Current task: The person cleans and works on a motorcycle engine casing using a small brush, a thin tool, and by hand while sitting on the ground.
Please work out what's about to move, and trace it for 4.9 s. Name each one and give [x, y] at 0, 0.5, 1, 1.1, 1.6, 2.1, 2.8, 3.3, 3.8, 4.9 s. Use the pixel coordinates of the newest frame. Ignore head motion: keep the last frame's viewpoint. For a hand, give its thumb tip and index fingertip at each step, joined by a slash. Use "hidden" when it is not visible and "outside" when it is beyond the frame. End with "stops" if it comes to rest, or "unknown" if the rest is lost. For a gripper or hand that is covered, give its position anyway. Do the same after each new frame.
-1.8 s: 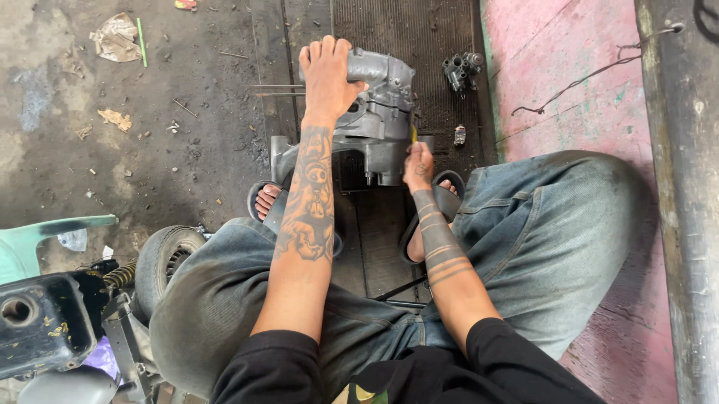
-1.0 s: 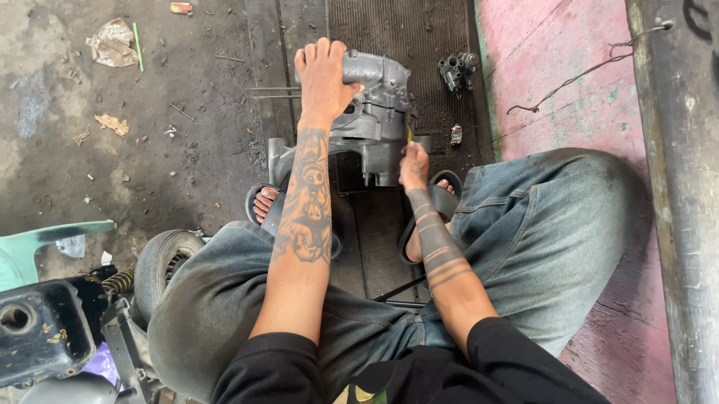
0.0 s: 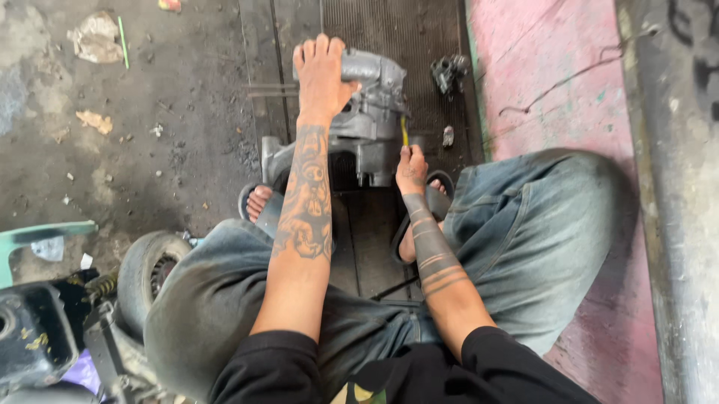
small yellow-handled brush: [404, 135] [405, 125] [400, 128] [402, 132] [403, 134] [404, 127] [403, 114] [401, 115] [401, 117] [408, 118]
gray motorcycle engine casing: [364, 119] [363, 118] [358, 119] [359, 120] [355, 124] [355, 125] [353, 122] [352, 124] [350, 128] [354, 120]
right hand: [406, 146]/[404, 155] [405, 138]/[403, 148] [400, 142]/[395, 148] [401, 144]/[400, 154] [403, 144]/[397, 151] [406, 140]/[398, 148] [406, 127]/[399, 136] [405, 128]/[400, 137] [405, 128]/[401, 136] [412, 129]/[408, 135]

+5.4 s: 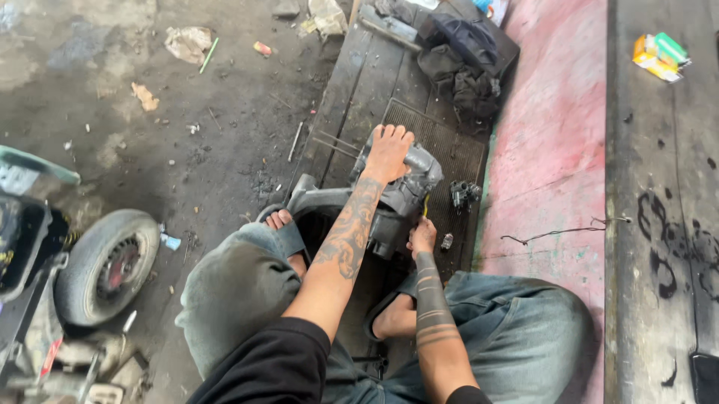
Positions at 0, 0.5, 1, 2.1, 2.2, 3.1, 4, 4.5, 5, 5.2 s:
right hand: [424, 218]/[414, 222] [424, 219]/[414, 224] [423, 223]/[412, 233] [436, 218]/[432, 227] [426, 216]/[420, 231] [417, 213]/[407, 227] [410, 220]/[418, 202] [421, 221]/[412, 237] [434, 216]/[436, 215] [425, 210]/[425, 209]

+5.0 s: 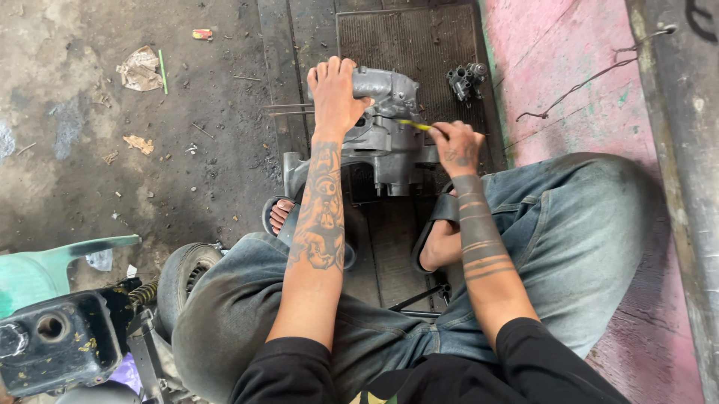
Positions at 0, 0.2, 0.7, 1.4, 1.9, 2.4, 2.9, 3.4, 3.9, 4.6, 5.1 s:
small yellow-handled brush: [419, 126] [405, 123] [425, 127] [389, 123] [398, 128] [381, 114] [395, 122] [413, 141] [391, 129] [391, 127] [402, 141]
right hand: [429, 129]/[432, 127] [416, 128]/[418, 125] [435, 132]/[437, 131] [403, 126]/[392, 126] [413, 130]/[402, 128] [400, 126]/[387, 120] [411, 127]/[398, 119] [425, 148]/[414, 141] [401, 133]/[396, 137] [401, 135]/[398, 130] [415, 144]/[406, 143]

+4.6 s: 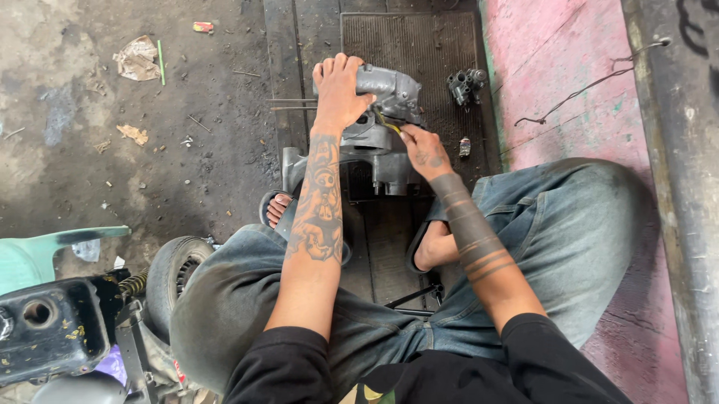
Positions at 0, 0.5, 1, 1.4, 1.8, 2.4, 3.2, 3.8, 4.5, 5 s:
small yellow-handled brush: [393, 127] [404, 141] [398, 140] [399, 134] [395, 133] [412, 152] [419, 164] [424, 162] [426, 161] [417, 157]
right hand: [403, 135]/[399, 131] [416, 145]/[407, 143] [410, 144]/[404, 141] [413, 139]/[408, 134] [411, 133]/[402, 134] [418, 156]/[413, 161] [423, 169]/[420, 168] [427, 167]/[424, 173] [429, 168]/[429, 173] [421, 164]/[420, 168]

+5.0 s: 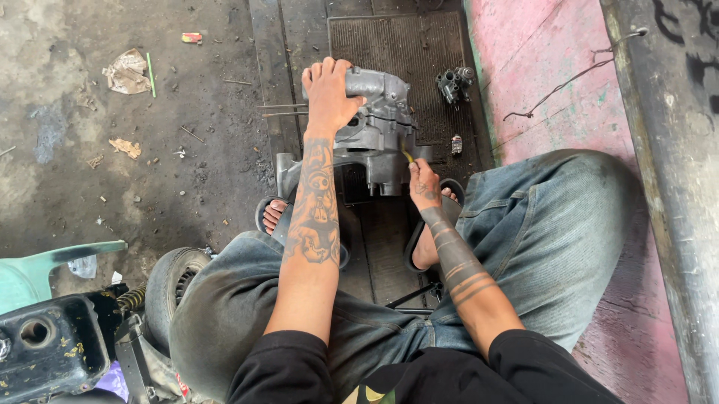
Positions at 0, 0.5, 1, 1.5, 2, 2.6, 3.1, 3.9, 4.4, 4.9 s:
small yellow-handled brush: [409, 157] [397, 152] [394, 135] [392, 144] [390, 131] [403, 152] [411, 145] [405, 135] [406, 125] [403, 127]
right hand: [413, 163]/[413, 168] [403, 161]/[401, 163] [399, 149]/[402, 157] [391, 159]/[398, 164] [390, 144]/[394, 155] [404, 153]/[399, 164] [414, 152]/[417, 160] [406, 141]/[406, 153] [405, 133]/[409, 145] [403, 135]/[405, 147]

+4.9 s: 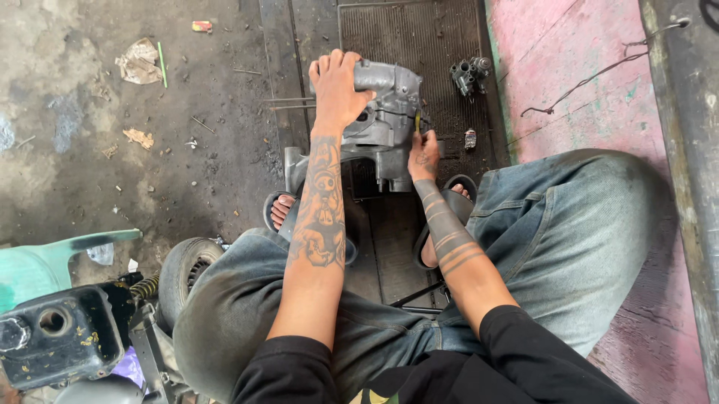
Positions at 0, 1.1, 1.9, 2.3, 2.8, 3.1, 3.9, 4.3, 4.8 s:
small yellow-handled brush: [418, 122] [422, 115] [430, 109] [430, 115] [430, 115] [430, 115] [429, 161] [417, 198] [400, 241]
left hand: [374, 93]/[359, 61] [375, 93]/[359, 62] [373, 93]/[359, 62] [377, 93]/[361, 61] [373, 92]/[356, 60] [374, 92]/[358, 59] [376, 93]/[361, 60] [377, 82]/[370, 60] [279, 120]/[277, 128]
right hand: [417, 131]/[420, 143] [428, 121]/[437, 132] [433, 114]/[445, 124] [432, 118]/[438, 131] [433, 120]/[440, 131] [432, 120]/[439, 124] [425, 155]/[430, 166] [411, 186]/[415, 194] [386, 220]/[391, 231]

